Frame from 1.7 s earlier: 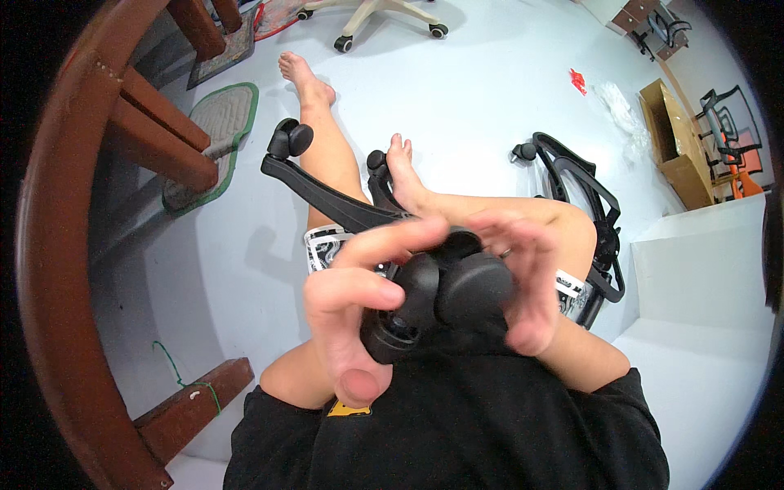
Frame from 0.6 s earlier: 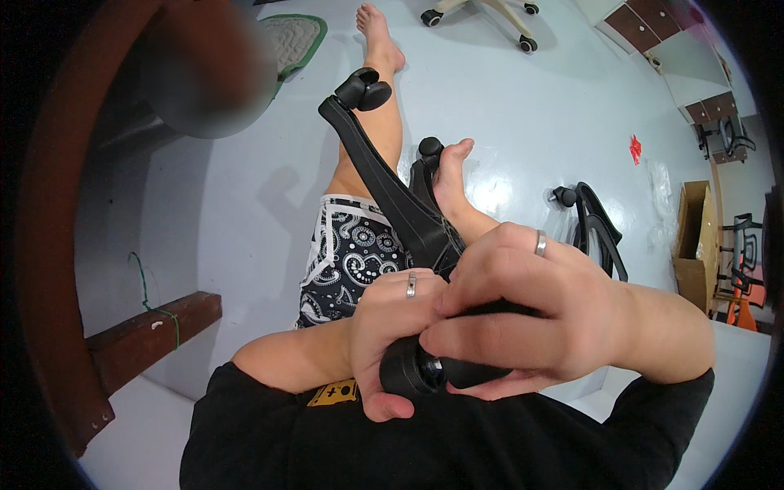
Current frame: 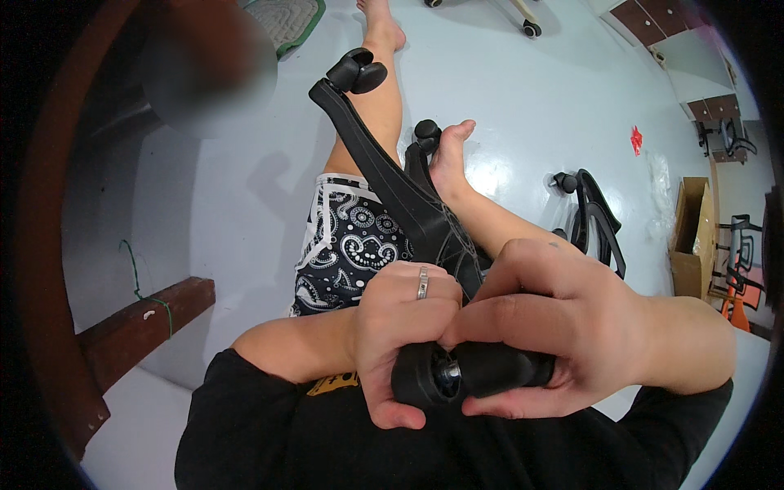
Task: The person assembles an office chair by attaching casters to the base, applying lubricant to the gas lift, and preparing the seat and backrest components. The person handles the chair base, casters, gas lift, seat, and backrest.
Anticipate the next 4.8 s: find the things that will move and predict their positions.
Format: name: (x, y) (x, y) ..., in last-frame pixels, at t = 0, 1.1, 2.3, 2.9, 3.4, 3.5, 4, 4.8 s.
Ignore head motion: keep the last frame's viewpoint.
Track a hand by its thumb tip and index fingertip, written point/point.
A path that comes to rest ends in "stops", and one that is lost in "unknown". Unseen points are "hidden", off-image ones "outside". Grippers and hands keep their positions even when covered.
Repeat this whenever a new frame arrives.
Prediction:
black five-legged chair base: (435, 235) (445, 246) (636, 230) (614, 230) (612, 228) (611, 229) (605, 233) (631, 191)
black twin-wheel caster: (496, 367) (489, 369) (625, 345) (603, 357) (616, 355) (607, 354) (609, 361) (584, 290)
left hand: (421, 413)/(430, 339) (464, 386)/(453, 326) (622, 313)/(612, 259) (590, 390)/(615, 325) (591, 379)/(617, 318) (587, 381)/(618, 320) (586, 383)/(612, 323) (688, 297)/(628, 178)
right hand: (480, 400)/(463, 340) (477, 421)/(457, 349) (597, 377)/(630, 316) (586, 374)/(606, 381) (605, 388)/(619, 361) (592, 389)/(612, 368) (600, 396)/(610, 363) (568, 316)/(589, 270)

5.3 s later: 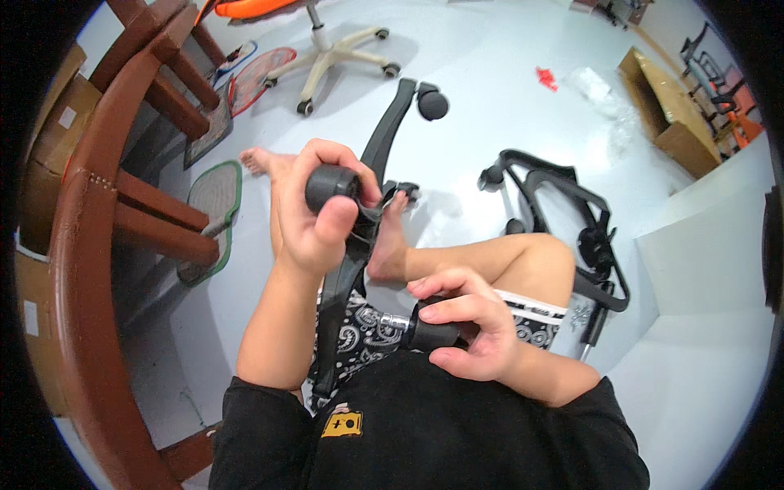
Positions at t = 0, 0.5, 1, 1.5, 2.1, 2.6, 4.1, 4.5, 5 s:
black five-legged chair base: (361, 227) (365, 241) (417, 356) (411, 330) (430, 325) (410, 356) (397, 301) (386, 308) (375, 299)
black twin-wheel caster: (435, 327) (466, 354) (494, 351) (475, 355) (495, 380) (491, 385) (486, 375) (457, 371) (453, 366)
left hand: (352, 203)/(351, 168) (330, 147)/(357, 159) (370, 307)/(413, 279) (379, 328)/(428, 273) (421, 365)/(452, 331) (389, 279)/(489, 269) (427, 373)/(509, 339) (326, 355)/(488, 363) (380, 340)/(462, 363)
right hand: (426, 358)/(422, 317) (467, 349)/(454, 312) (499, 353)/(497, 306) (436, 385)/(484, 355) (448, 412)/(496, 395) (455, 418)/(492, 390) (458, 417)/(463, 428) (464, 412)/(473, 418) (440, 391)/(456, 408)

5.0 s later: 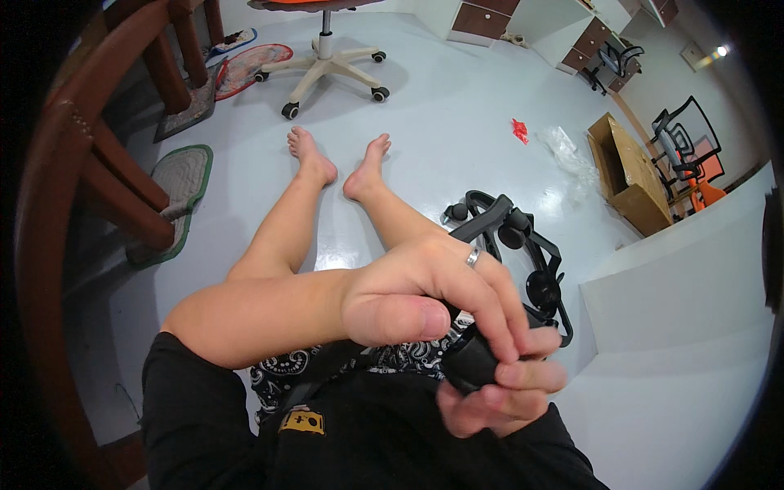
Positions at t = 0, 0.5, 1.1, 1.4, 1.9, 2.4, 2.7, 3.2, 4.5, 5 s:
black five-legged chair base: (423, 300) (404, 322) (399, 281) (398, 262) (388, 230) (312, 210) (303, 225) (300, 246) (334, 261) (290, 264)
black twin-wheel caster: (478, 361) (459, 345) (329, 243) (265, 187) (293, 133) (326, 44) (282, 43) (199, 122) (408, 123) (376, 130)
black twin-wheel caster: (457, 212) (457, 212) (457, 212) (457, 212) (484, 202) (493, 202) (503, 201) (540, 200) (406, 263) (411, 257)
left hand: (438, 333)/(489, 357) (456, 321)/(473, 343) (287, 165)/(332, 181) (262, 77)/(290, 118) (291, 46)/(310, 73) (320, 19)/(322, 42) (196, 48)/(241, 46) (146, 174)/(167, 136) (263, 246)/(283, 164) (337, 282)/(301, 166)
right hand: (451, 390)/(472, 401) (443, 371)/(463, 381) (528, 280)/(523, 275) (501, 237)/(497, 234) (451, 217)/(450, 205) (427, 250)/(420, 236) (424, 253)/(426, 236) (510, 240)/(493, 229) (368, 316)/(468, 250) (329, 287)/(412, 293)

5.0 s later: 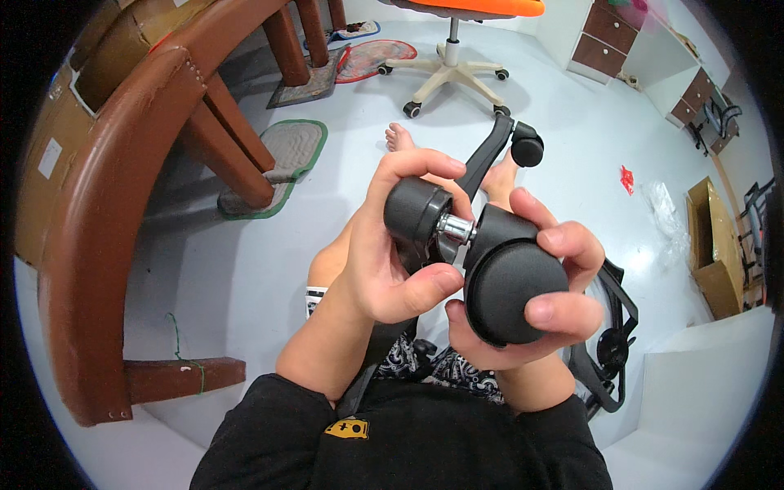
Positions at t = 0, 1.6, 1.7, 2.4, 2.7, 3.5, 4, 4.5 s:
black five-legged chair base: (414, 251) (440, 269) (441, 266) (431, 267) (416, 278) (469, 268) (444, 289) (451, 283)
black twin-wheel caster: (527, 146) (506, 165) (508, 165) (516, 153) (534, 149) (589, 140) (579, 145) (574, 149)
black twin-wheel caster: (512, 279) (486, 317) (479, 304) (521, 271) (525, 260) (542, 286) (526, 295) (537, 290)
left hand: (457, 281)/(445, 161) (509, 352)/(470, 186) (512, 343)/(471, 185) (492, 323)/(481, 209) (423, 184)/(524, 218) (455, 171)/(573, 261) (485, 250)/(565, 268) (491, 234)/(564, 253)
right hand: (442, 285)/(533, 308) (492, 456)/(517, 338) (481, 461)/(509, 346) (504, 313)/(517, 264) (590, 256)/(618, 174) (529, 294)/(553, 250) (526, 304)/(525, 282) (538, 289)/(526, 281)

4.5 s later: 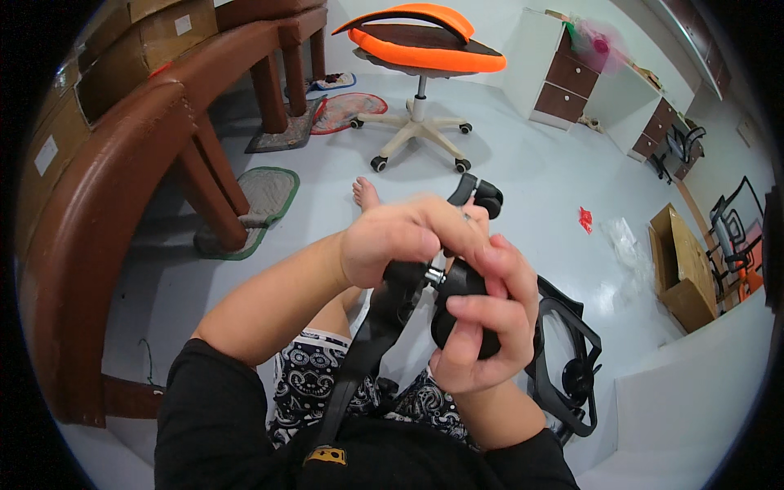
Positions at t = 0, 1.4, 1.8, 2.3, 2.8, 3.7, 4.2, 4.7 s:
black five-legged chair base: (392, 306) (394, 249) (386, 263) (390, 285) (458, 274) (510, 308) (514, 320) (495, 317)
black twin-wheel caster: (488, 200) (452, 196) (447, 230) (435, 253) (478, 250) hidden hidden hidden
black twin-wheel caster: (466, 312) (442, 112) (438, 130) (402, 172) (476, 187) (526, 206) (549, 212) (527, 212)
black twin-wheel caster: hidden (511, 344) (520, 317) (493, 301) (499, 266) (510, 264) (516, 296) (498, 259)
left hand: (420, 268)/(487, 282) (431, 83)/(428, 101) (371, 92)/(396, 107) (263, 181)/(299, 145) (395, 190)/(459, 202) (463, 257)/(525, 226) (461, 269)/(514, 284) (434, 234)/(506, 240)
right hand: (467, 313)/(455, 306) (502, 355)/(504, 343) (536, 315)/(526, 306) (517, 293)/(512, 281) (495, 276)/(503, 239) (495, 268)/(493, 231) (483, 291)/(496, 253) (479, 260)/(474, 242)

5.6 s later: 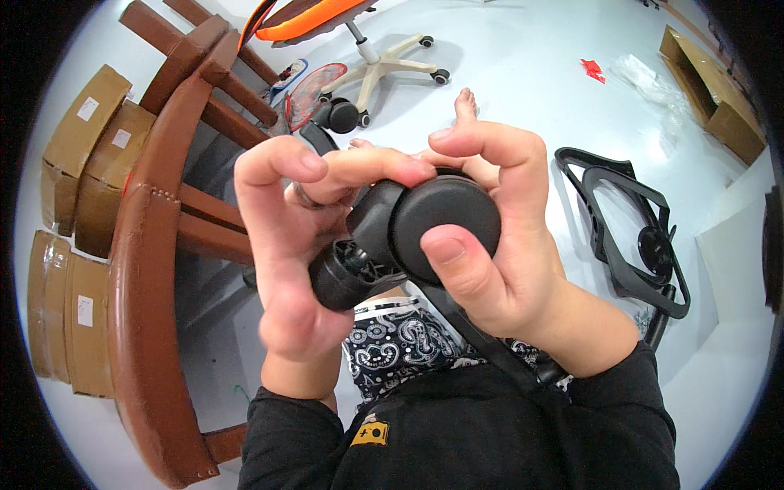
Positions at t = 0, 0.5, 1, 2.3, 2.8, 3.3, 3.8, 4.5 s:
black five-legged chair base: (392, 276) (382, 285) (403, 286) (409, 266) (413, 262) (423, 270) (430, 250) (419, 225)
black twin-wheel caster: hidden hidden hidden (434, 199) (434, 203) (454, 221) (469, 206) hidden
black twin-wheel caster: (338, 115) (333, 144) (364, 121) (350, 142) (353, 144) (380, 162) (391, 144) hidden
black twin-wheel caster: (429, 225) (383, 221) (436, 250) (427, 319) (438, 322) (435, 326) (443, 296) (529, 116)
left hand: (278, 363)/(316, 138) (295, 257)/(281, 201) (281, 388)/(348, 190) (401, 464)/(312, 378) (392, 469)/(309, 326) (357, 441)/(314, 334) (302, 404)/(278, 253) (536, 129)/(502, 96)
right hand: (418, 255)/(436, 141) (367, 232)/(377, 167) (438, 286)/(470, 133) (416, 392)/(444, 215) (412, 374)/(424, 259) (407, 367)/(431, 269) (463, 366)/(463, 228) (471, 321)/(476, 282)

